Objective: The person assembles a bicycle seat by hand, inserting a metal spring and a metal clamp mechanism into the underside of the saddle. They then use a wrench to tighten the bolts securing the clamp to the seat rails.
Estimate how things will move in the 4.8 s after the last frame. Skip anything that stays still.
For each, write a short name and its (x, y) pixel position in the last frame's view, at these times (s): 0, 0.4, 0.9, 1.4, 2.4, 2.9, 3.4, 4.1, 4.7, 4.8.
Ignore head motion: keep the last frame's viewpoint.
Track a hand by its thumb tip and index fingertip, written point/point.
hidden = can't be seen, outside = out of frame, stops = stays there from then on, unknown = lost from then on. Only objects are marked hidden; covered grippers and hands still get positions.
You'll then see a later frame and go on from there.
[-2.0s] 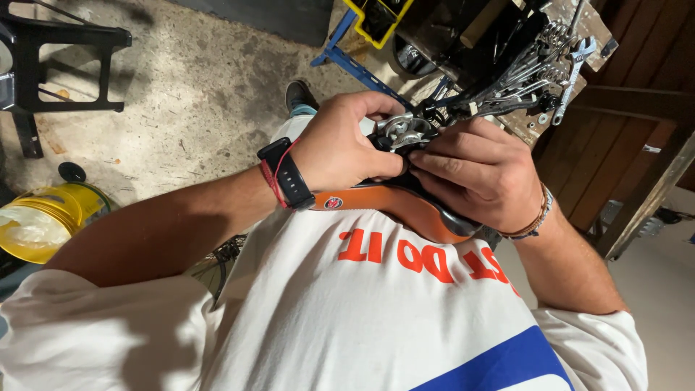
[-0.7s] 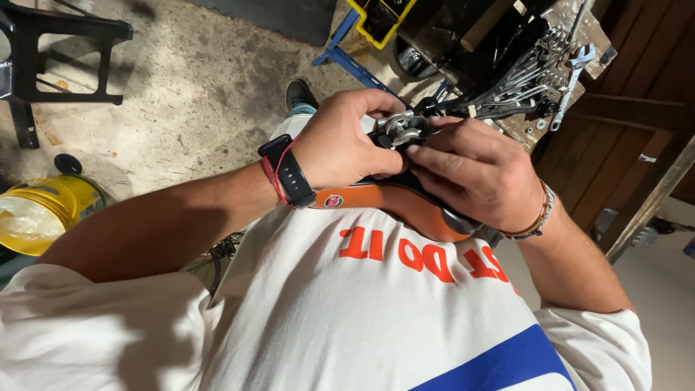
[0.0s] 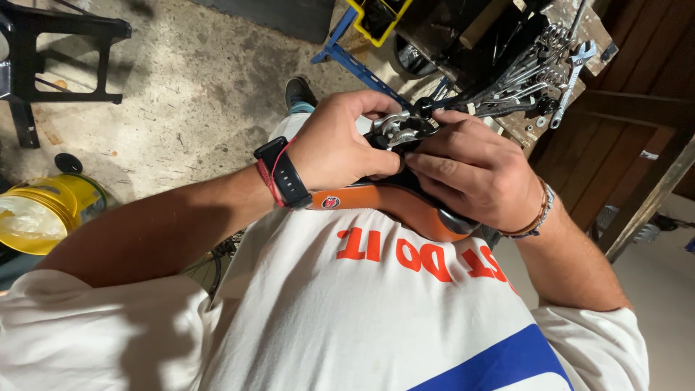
orange and black bicycle saddle with metal clamp: (397, 194) (398, 194) (398, 194) (397, 195) (398, 202) (397, 204) (395, 200) (408, 116) (429, 66) (413, 63)
left hand: (392, 160)/(403, 116) (391, 159)/(402, 117) (392, 161)/(402, 116) (391, 161)/(401, 116) (394, 170)/(409, 122) (399, 178)/(408, 125) (402, 171)/(410, 116) (392, 164)/(446, 161) (402, 143)/(443, 142) (383, 123)/(458, 128)
right hand: (415, 175)/(409, 160) (408, 173)/(416, 154) (409, 174)/(419, 158) (421, 173)/(416, 150) (426, 186)/(415, 170) (421, 186)/(424, 184) (416, 181)/(424, 183) (465, 175)/(459, 81) (432, 167)/(468, 73) (420, 151)/(457, 84)

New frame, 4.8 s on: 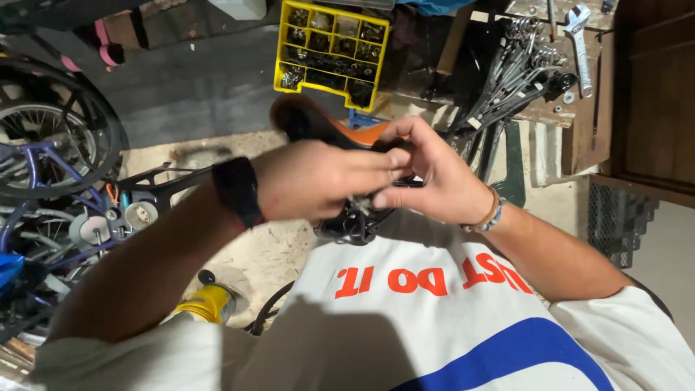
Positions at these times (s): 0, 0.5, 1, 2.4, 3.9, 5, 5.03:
orange and black bicycle saddle with metal clamp: (342, 147) (374, 134) (369, 130) (388, 142) (412, 130) stops
left hand: (343, 192)/(396, 175) (361, 156)/(348, 129) (369, 167)/(363, 148) (383, 190)/(382, 174) (397, 184)/(397, 168) (393, 187)/(394, 171) (392, 187)/(393, 172)
right hand: (376, 203)/(383, 145) (390, 147)/(398, 129) (356, 185)/(353, 137) (398, 188)/(384, 183) (408, 185)/(404, 163) (410, 183)/(406, 182) (410, 182)/(408, 179)

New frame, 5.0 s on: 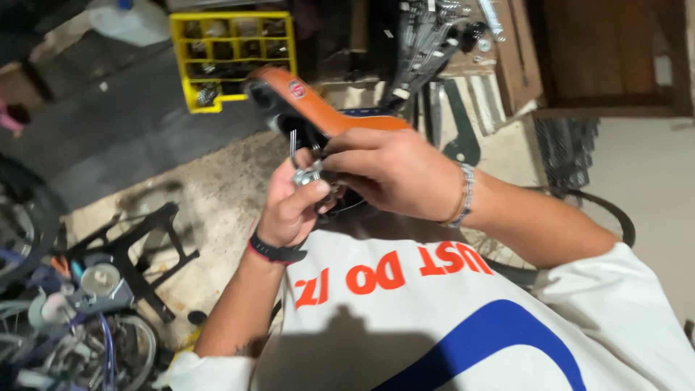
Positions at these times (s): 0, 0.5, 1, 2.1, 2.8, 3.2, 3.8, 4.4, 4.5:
orange and black bicycle saddle with metal clamp: (326, 122) (320, 134) (329, 127) (346, 126) (314, 157) (301, 164) (272, 181) (244, 195) (245, 196)
left hand: (326, 184)/(325, 168) (317, 189)/(316, 170) (336, 189)/(328, 171) (339, 166)/(326, 160) (319, 198)/(304, 196) (310, 204)/(295, 199) (277, 206)/(276, 202) (255, 222)/(254, 220) (255, 222)/(251, 220)
right hand: (334, 177)/(330, 175) (334, 178)/(336, 184) (346, 186)/(344, 176) outside (477, 1)/outside outside (359, 84)/(355, 70) (362, 72)/(360, 69) (362, 71)/(361, 69)

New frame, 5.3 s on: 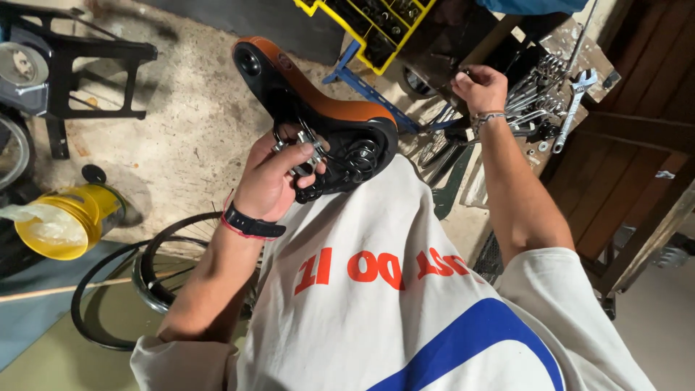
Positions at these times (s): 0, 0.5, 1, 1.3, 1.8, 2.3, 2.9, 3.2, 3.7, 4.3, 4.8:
orange and black bicycle saddle with metal clamp: (317, 117) (321, 119) (323, 112) (326, 116) (356, 112) (356, 106) (354, 104) (356, 103) (353, 106) (365, 103) (366, 103)
black bolt with clamp washer: (467, 74) (469, 78) (464, 75) (467, 71) (417, 132) (398, 151) (389, 143) (404, 130) (389, 140) (397, 152) (398, 154)
left hand: (309, 147)/(304, 144) (313, 146)/(307, 141) (311, 147)/(307, 142) (317, 146)/(311, 141) (363, 135)/(354, 133) (365, 125)/(353, 133) (356, 113)/(349, 134) (361, 117)/(353, 133) (366, 148)/(352, 133) (364, 156)/(351, 137) (365, 156)/(354, 137)
right hand: (457, 74)/(464, 70) (467, 80)/(468, 72) (468, 88)/(467, 81) (469, 79)/(471, 68) (421, 146)/(433, 137) (403, 157)/(412, 138) (388, 157)/(406, 132) (406, 149)/(426, 117) (393, 156)/(404, 124) (409, 157)/(409, 149) (412, 155)/(407, 150)

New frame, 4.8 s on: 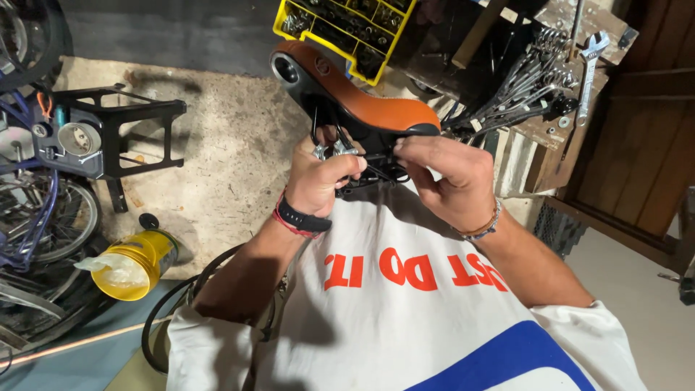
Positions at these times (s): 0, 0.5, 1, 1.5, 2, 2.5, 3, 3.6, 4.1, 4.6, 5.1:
orange and black bicycle saddle with metal clamp: (355, 113) (354, 113) (351, 120) (354, 122) (359, 112) (367, 107) (361, 111) (417, 114) (428, 126) (419, 116) (418, 114)
black bolt with clamp washer: (387, 155) (395, 153) (389, 162) (389, 165) (421, 149) (416, 137) (510, 100) (494, 94) (476, 108) (458, 139) (483, 165)
left hand: (363, 163)/(350, 147) (362, 166)/(350, 148) (364, 170)/(342, 156) (366, 170)/(341, 155) (370, 144)/(354, 135) (379, 131)/(374, 128) (364, 139)/(360, 128) (410, 161)/(395, 141) (423, 188)/(417, 155) (437, 168)/(428, 125) (415, 140)/(418, 124)
right hand: (402, 154)/(394, 150) (414, 154)/(408, 147) (404, 167)/(407, 176) (405, 171)/(404, 160) (435, 157)/(442, 141) (427, 146)/(432, 132) (531, 102)/(524, 86) (512, 99)/(512, 77) (496, 95)/(493, 89) (475, 134)/(473, 118) (506, 171)/(490, 152)

